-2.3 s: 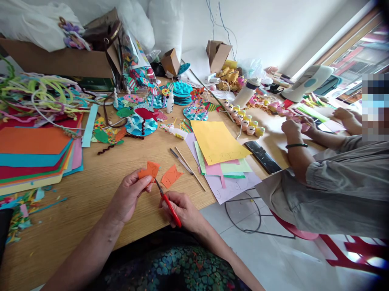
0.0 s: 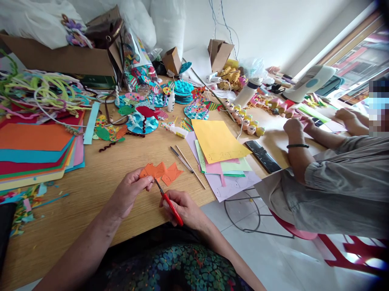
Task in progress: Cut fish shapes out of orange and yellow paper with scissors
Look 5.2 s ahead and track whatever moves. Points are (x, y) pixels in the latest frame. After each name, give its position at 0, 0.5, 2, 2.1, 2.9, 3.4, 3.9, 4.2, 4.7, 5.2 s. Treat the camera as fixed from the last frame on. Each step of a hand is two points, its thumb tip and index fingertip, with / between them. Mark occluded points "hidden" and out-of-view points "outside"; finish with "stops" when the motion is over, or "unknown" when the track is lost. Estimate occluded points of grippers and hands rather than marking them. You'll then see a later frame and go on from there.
left hand: (153, 177)/(149, 186) (153, 178)/(149, 186) (161, 176)/(157, 181) (162, 176)/(158, 181) (162, 176)/(161, 178) (161, 177)/(160, 179) (162, 176)/(160, 178) (163, 176)/(160, 181) (163, 177)/(162, 179) (163, 177)/(163, 177)
right hand: (160, 200)/(162, 209) (161, 198)/(163, 210) (166, 197)/(160, 206) (166, 197)/(161, 206) (168, 196)/(161, 207) (167, 197)/(159, 206) (166, 195)/(161, 205) (167, 195)/(160, 205) (165, 196)/(160, 205) (162, 198)/(160, 207)

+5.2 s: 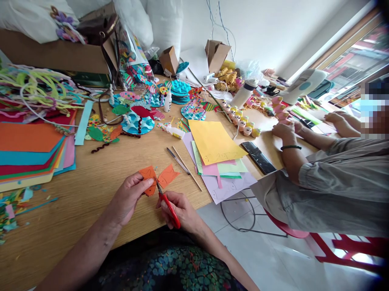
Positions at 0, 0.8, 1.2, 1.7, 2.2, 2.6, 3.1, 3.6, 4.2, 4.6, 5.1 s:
left hand: (158, 180)/(158, 180) (156, 181)/(155, 184) (157, 181)/(155, 186) (156, 183)/(155, 186) (156, 179)/(158, 180) (154, 175)/(150, 179) stops

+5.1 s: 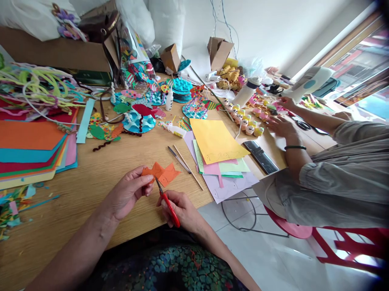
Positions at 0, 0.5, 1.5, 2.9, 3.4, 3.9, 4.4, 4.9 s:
orange paper fish cutout: (152, 172) (152, 173) (154, 176) (155, 180) (154, 181) (154, 182) (155, 181) (156, 184)
left hand: (156, 177)/(151, 178) (156, 176)/(155, 176) (159, 176)/(159, 177) (160, 175)/(163, 174) (159, 176)/(158, 178) (159, 176)/(159, 176) (160, 176)/(160, 173) (161, 180)/(161, 180)

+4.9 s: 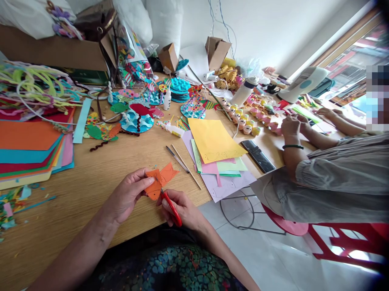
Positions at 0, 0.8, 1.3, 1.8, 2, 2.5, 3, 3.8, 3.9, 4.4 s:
orange paper fish cutout: (154, 184) (156, 184) (156, 184) (159, 182) (159, 182) (160, 183) (160, 185) (157, 187) (157, 188) (153, 192)
left hand: (158, 179)/(159, 179) (160, 180)/(161, 178) (159, 177)/(155, 181) (160, 177)/(157, 179) (160, 177)/(158, 179) (159, 178)/(159, 181) (160, 179)/(160, 183) (160, 179)/(159, 184) (159, 179)/(159, 184) (157, 181)/(155, 187)
right hand: (160, 198)/(155, 208) (162, 198)/(156, 207) (162, 197)/(155, 207) (163, 196)/(157, 207) (163, 196)/(158, 206) (159, 198)/(156, 207) (160, 198)/(156, 206) (159, 200)/(161, 209) (159, 200)/(161, 209) (159, 201)/(163, 211)

